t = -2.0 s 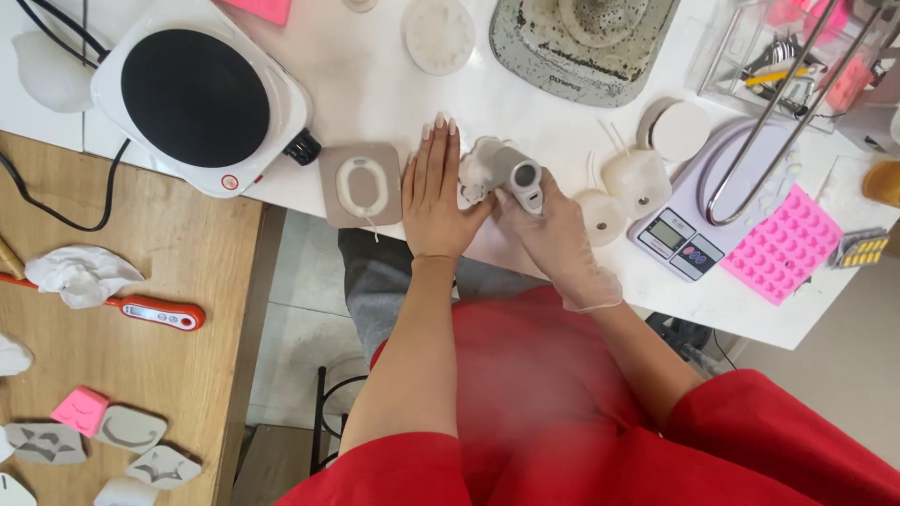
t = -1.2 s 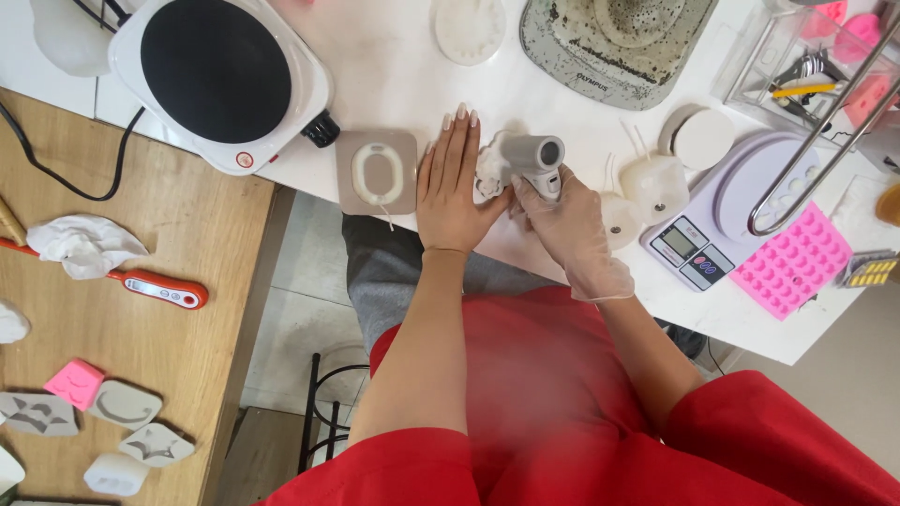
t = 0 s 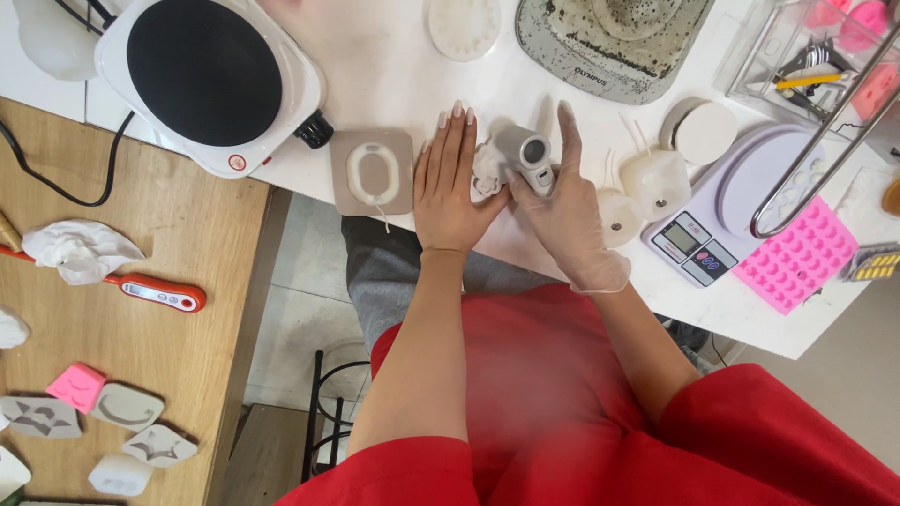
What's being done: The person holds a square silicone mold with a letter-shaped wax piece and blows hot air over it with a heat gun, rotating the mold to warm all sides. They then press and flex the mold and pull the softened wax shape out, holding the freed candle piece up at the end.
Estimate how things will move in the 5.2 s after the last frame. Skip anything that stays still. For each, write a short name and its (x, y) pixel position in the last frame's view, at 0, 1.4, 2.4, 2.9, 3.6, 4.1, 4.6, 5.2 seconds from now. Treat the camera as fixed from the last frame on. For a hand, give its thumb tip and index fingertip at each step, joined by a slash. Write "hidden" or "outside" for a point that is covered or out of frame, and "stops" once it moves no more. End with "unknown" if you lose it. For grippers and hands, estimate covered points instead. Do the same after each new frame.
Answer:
right hand: (513, 171)/(562, 111) (510, 171)/(541, 152) (504, 174)/(533, 159) stops

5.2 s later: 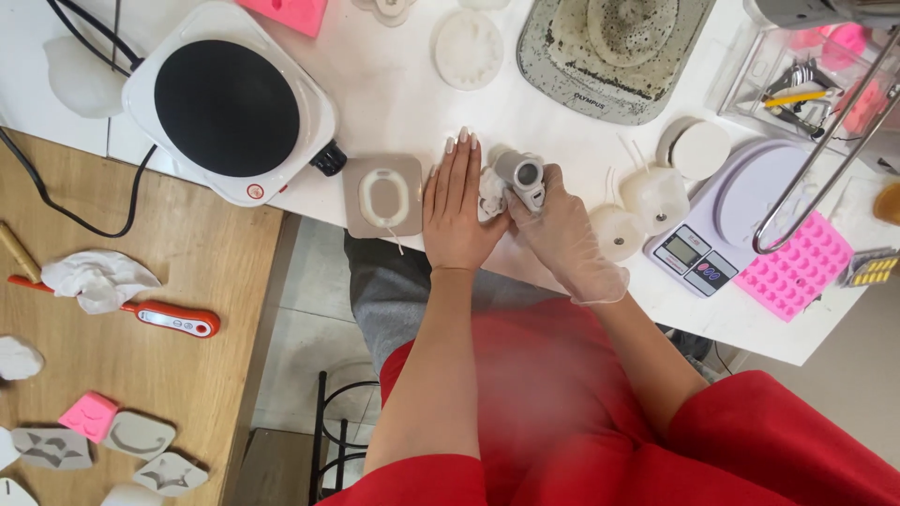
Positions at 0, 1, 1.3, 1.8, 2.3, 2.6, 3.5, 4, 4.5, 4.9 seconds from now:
small grey heat gun: (522, 176) (543, 172) (523, 196) (512, 197) (510, 197) (510, 197) (511, 195) (512, 196) (526, 192) (604, 182)
left hand: (510, 194)/(478, 141) (485, 193)/(479, 145) (490, 201)/(477, 145) (479, 202)/(477, 144) (477, 201)/(478, 145) (477, 199)/(479, 146) (486, 200)/(480, 147) (486, 199)/(482, 148) (496, 207)/(485, 150) (517, 206)/(490, 161)
right hand: (510, 196)/(533, 184) (528, 196)/(551, 181) (515, 217)/(534, 202) (507, 219)/(528, 203) (506, 219)/(529, 208) (502, 219)/(527, 209) (508, 224)/(526, 208) (507, 223)/(527, 207) (511, 212)/(538, 201) (566, 205)/(594, 198)

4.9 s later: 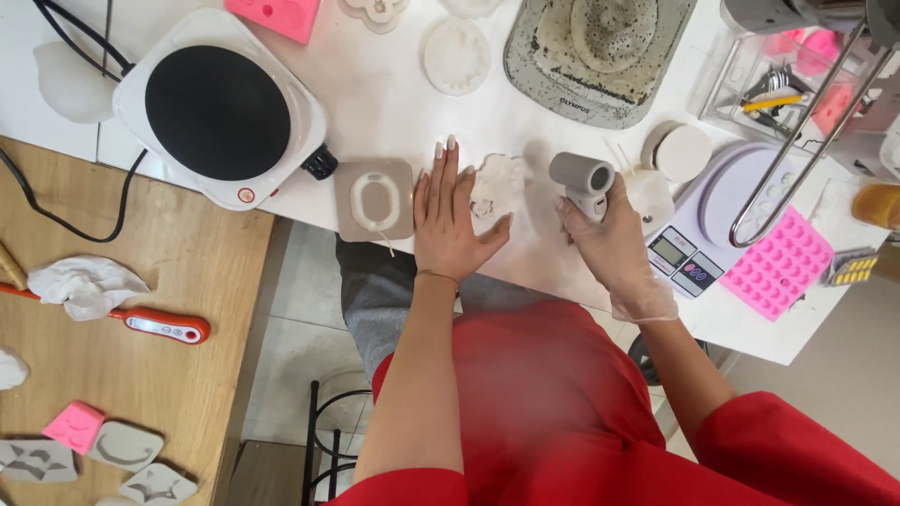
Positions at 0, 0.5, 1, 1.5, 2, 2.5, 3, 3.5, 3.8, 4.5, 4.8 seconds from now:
small grey heat gun: (585, 180) (520, 202) (520, 197) (533, 208) (549, 244) (555, 248) (557, 232) (553, 224) (555, 235) (541, 203) (546, 200)
left hand: (503, 207)/(473, 165) (500, 195)/(467, 155) (497, 204)/(471, 161) (463, 207)/(461, 173) (525, 210)/(516, 205) (517, 180)/(516, 178) outside outside outside (505, 189)/(488, 135) (504, 229)/(455, 184)
right hand: (550, 204)/(577, 196) (506, 222)/(534, 216) (507, 217)/(533, 210) (519, 224)/(547, 214) (542, 267)/(567, 242) (555, 277)/(573, 245) (566, 242)/(567, 239) (566, 251)/(561, 228) (567, 257)/(561, 235) (539, 231)/(554, 214) (534, 227)/(555, 214)

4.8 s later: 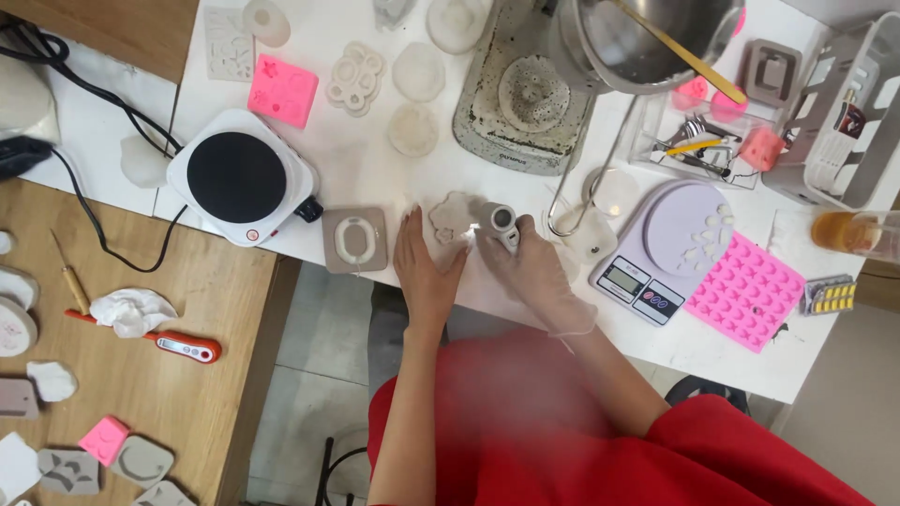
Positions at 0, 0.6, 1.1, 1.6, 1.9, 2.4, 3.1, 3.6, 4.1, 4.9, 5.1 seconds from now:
left hand: (465, 246)/(418, 207) (468, 232)/(432, 205) (467, 232)/(432, 205) (465, 192)/(461, 177) (471, 201)/(468, 191) (465, 189)/(462, 190) (449, 216)/(446, 210) (451, 217)/(450, 211) (447, 212)/(449, 209) (446, 208)/(447, 208) (444, 196)/(445, 196)

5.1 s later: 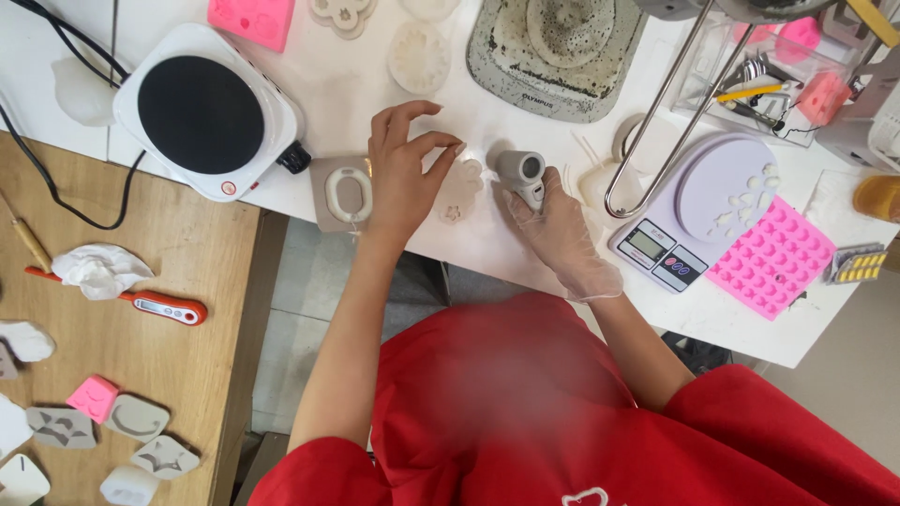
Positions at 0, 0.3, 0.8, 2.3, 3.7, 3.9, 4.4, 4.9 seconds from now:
small grey heat gun: (522, 171) (510, 172) (518, 162) (514, 173) (512, 166) (502, 169) (497, 174) (493, 173)
left hand: (457, 149)/(458, 149) (452, 28)/(453, 21) outside (452, 171)/(454, 165) (463, 83)/(462, 78) outside outside outside
right hand: (506, 198)/(526, 189) (502, 199)/(520, 186) (504, 187)/(519, 168) (497, 201)/(517, 192) (496, 193)/(517, 169) (493, 198)/(509, 170) (488, 208)/(500, 184) (483, 200)/(501, 173)

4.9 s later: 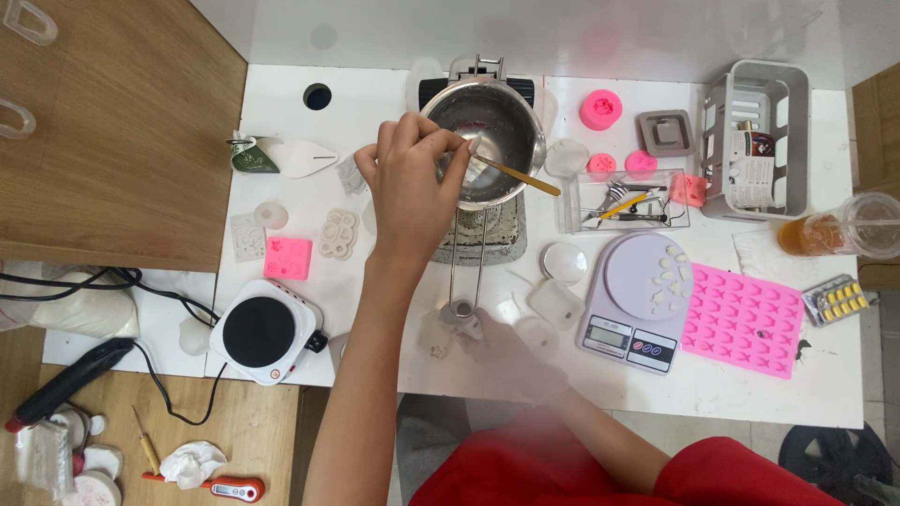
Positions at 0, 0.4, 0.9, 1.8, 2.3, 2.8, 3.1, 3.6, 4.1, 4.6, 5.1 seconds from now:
small grey heat gun: (460, 315) (473, 295) (488, 312) (483, 319) stops
left hand: (470, 147)/(466, 152) (385, 207)/(378, 175) (428, 348)/(418, 317) (435, 330)/(428, 322) (429, 326)/(428, 325) (425, 329)/(426, 321) (419, 330)/(424, 322) (389, 323)/(414, 314) (413, 171)/(412, 170) (483, 134)/(480, 129) (467, 158)/(459, 157)
right hand: (452, 338)/(469, 313) (472, 324)/(487, 299) (470, 316)/(481, 317) (460, 341)/(478, 324) (456, 337)/(471, 323) (454, 336)/(471, 318) (457, 334)/(473, 320) (469, 338)/(482, 334) (473, 342)/(483, 319) stops

